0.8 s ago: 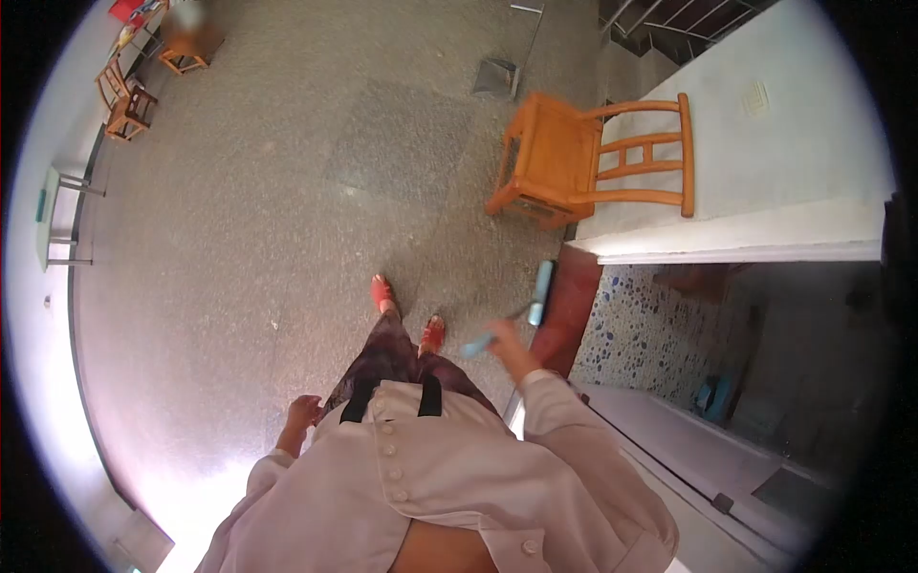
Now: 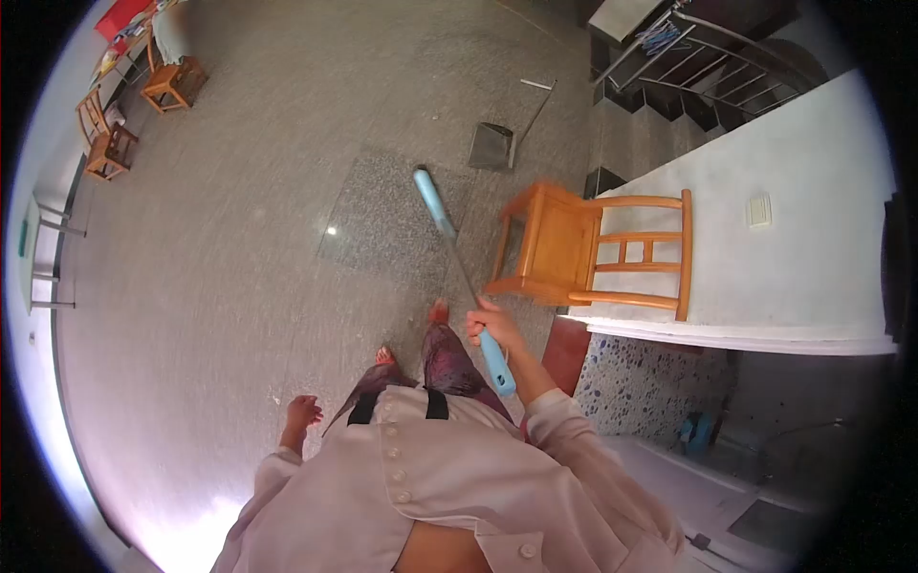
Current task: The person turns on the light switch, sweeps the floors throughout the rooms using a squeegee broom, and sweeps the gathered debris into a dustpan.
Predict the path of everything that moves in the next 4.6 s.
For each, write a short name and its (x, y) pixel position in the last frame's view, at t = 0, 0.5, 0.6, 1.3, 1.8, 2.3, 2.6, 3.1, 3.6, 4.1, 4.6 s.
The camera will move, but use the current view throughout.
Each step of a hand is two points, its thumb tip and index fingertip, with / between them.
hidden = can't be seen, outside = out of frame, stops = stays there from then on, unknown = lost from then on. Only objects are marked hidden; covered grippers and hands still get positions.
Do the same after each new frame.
light blue squeegee broom: (460, 268) (515, 191) (523, 185) (568, 110) (602, 124) (562, 110) (579, 117) (563, 129) (518, 70) (570, 94) (496, 61)
long-handled metal dustpan: (495, 145) (495, 145) (495, 145) (495, 145) (495, 145) (500, 145) (499, 141) (473, 137) (356, 156) (347, 200) (386, 180)
left hand: (313, 397)/(315, 399) (360, 255)/(361, 261) (383, 211)/(383, 218) (513, 62)/(509, 78) (528, 69)/(528, 84) (524, 67)/(525, 76) (527, 72)/(528, 78) (463, 61)/(466, 62) (398, 90)/(390, 101) (331, 125)/(326, 143) (377, 90)/(367, 103)
right hand: (471, 311)/(471, 304) (518, 209)/(526, 214) (523, 203)/(529, 208) (582, 129)/(584, 132) (600, 132)/(599, 134) (566, 118)/(564, 122) (580, 125)/(581, 129) (545, 136)/(547, 140) (528, 77)/(523, 81) (564, 98)/(563, 101) (503, 68)/(507, 72)

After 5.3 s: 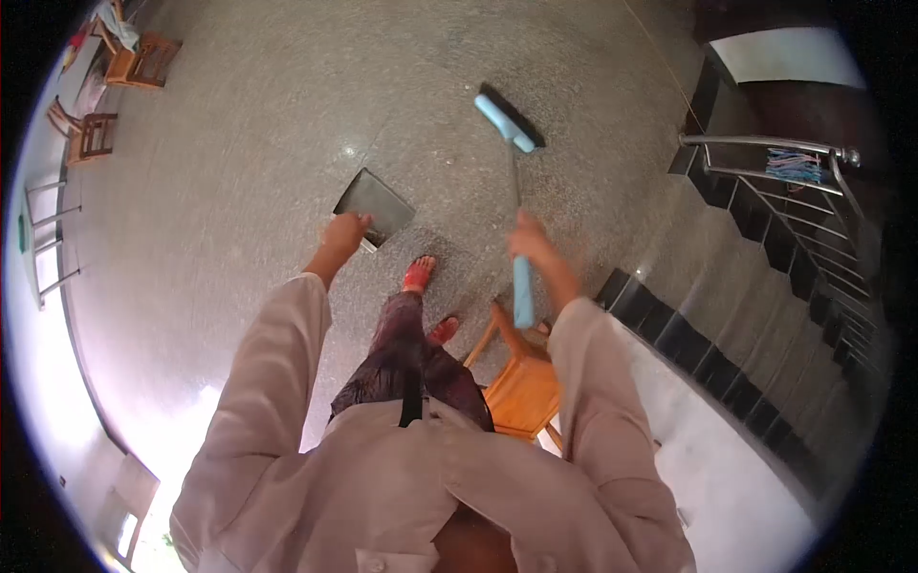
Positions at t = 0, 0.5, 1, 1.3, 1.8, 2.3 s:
light blue squeegee broom: (516, 193) (424, 290) (488, 202) (450, 258) (521, 321) (544, 301)
long-handled metal dustpan: (374, 209) (366, 225) (372, 213) (370, 220) (363, 228) (358, 235)
left hand: (369, 216)/(355, 223) (377, 209)/(363, 218) (356, 230)/(345, 234) (358, 240)/(344, 244) (342, 259)/(327, 261) (334, 268)/(320, 271)
right hand: (513, 240)/(520, 209) (451, 346)/(452, 315) (490, 258)/(498, 222) (458, 314)/(465, 278) (538, 384)/(536, 363) (533, 321)/(533, 326)

